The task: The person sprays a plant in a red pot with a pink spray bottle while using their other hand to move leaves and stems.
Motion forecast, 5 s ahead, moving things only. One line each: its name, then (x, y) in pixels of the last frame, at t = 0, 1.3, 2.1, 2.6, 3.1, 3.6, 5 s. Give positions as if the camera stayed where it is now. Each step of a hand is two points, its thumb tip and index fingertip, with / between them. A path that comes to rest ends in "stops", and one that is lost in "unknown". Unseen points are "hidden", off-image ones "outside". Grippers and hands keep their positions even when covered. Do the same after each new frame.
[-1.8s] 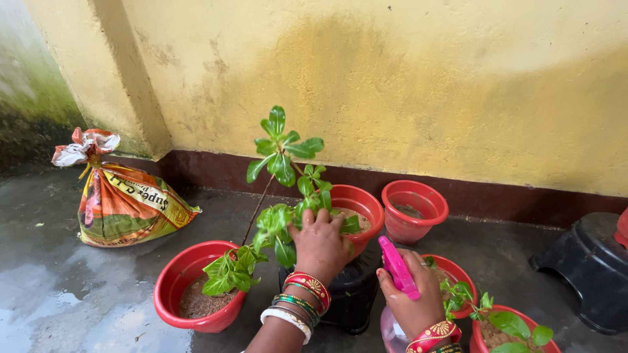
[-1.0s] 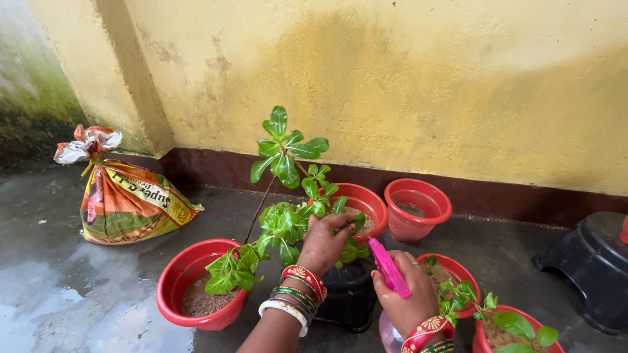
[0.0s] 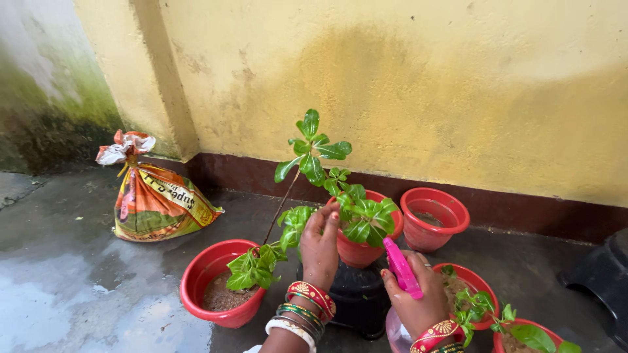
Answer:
pink spray bottle: (403, 290) (400, 291) (397, 291) (402, 291) (394, 290) (386, 285) (409, 295)
left hand: (333, 214)/(338, 207) (356, 221)/(348, 204) (328, 215)/(327, 210) (326, 201)/(322, 187) (346, 224)/(347, 221) (346, 237)/(347, 226) (350, 233)/(349, 226)
right hand: (384, 271)/(394, 255) (379, 275)/(388, 259) (376, 274)/(383, 258) (381, 277)/(386, 261) (374, 278)/(380, 262) (367, 274)/(376, 257) (389, 279)/(399, 263)

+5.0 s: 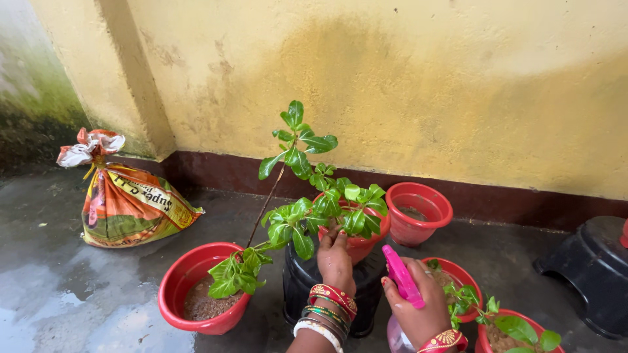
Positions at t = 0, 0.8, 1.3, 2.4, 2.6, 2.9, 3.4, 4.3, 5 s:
pink spray bottle: (405, 295) (386, 300) (382, 295) (389, 297) (374, 293) (363, 292) (369, 291) (382, 274) (384, 266)
left hand: (342, 232)/(341, 224) (336, 239)/(335, 230) (325, 240)/(302, 229) (320, 217)/(318, 218) (308, 227)/(311, 224) (317, 243)/(308, 236) (334, 245)/(337, 235) (343, 212)/(329, 191) (305, 177)/(307, 176)
right hand: (385, 280)/(394, 263) (367, 284)/(373, 274) (361, 279)/(370, 261) (365, 277)/(373, 259) (352, 276)/(358, 257) (342, 279)/(344, 261) (350, 279)/(356, 261) (362, 264)/(369, 241) (363, 256)/(371, 235)

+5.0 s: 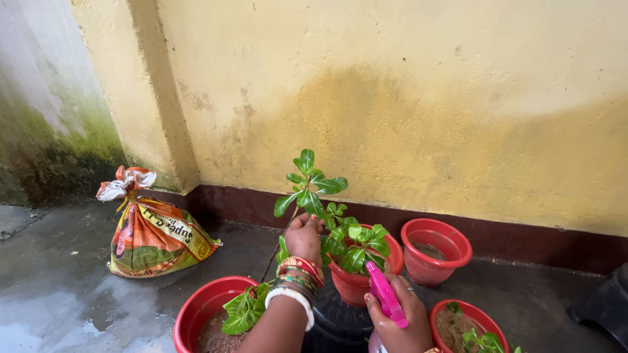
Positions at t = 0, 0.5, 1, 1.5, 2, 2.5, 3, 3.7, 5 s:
pink spray bottle: (390, 307) (381, 316) (375, 319) (376, 313) (381, 302) (378, 306) (386, 308) (380, 307) (369, 312)
tall leafy green plant: (336, 224) (339, 248) (333, 249) (332, 231) (336, 229) (344, 242) (343, 250) (334, 250) (334, 250)
left hand: (314, 214)/(316, 212) (336, 258)/(338, 258) (331, 262)/(333, 262) (308, 225)/(308, 223) (302, 164)/(273, 157) (340, 204)/(330, 195) (357, 262)/(348, 236) (335, 254)/(336, 253) (304, 246)/(315, 239)
right hand: (368, 296)/(376, 275) (362, 306)/(366, 284) (354, 310)/(359, 286) (356, 309)/(362, 284) (365, 304)/(374, 282) (361, 304)/(370, 277) (372, 310)/(379, 283) (362, 303)/(368, 280) (355, 314)/(355, 289)

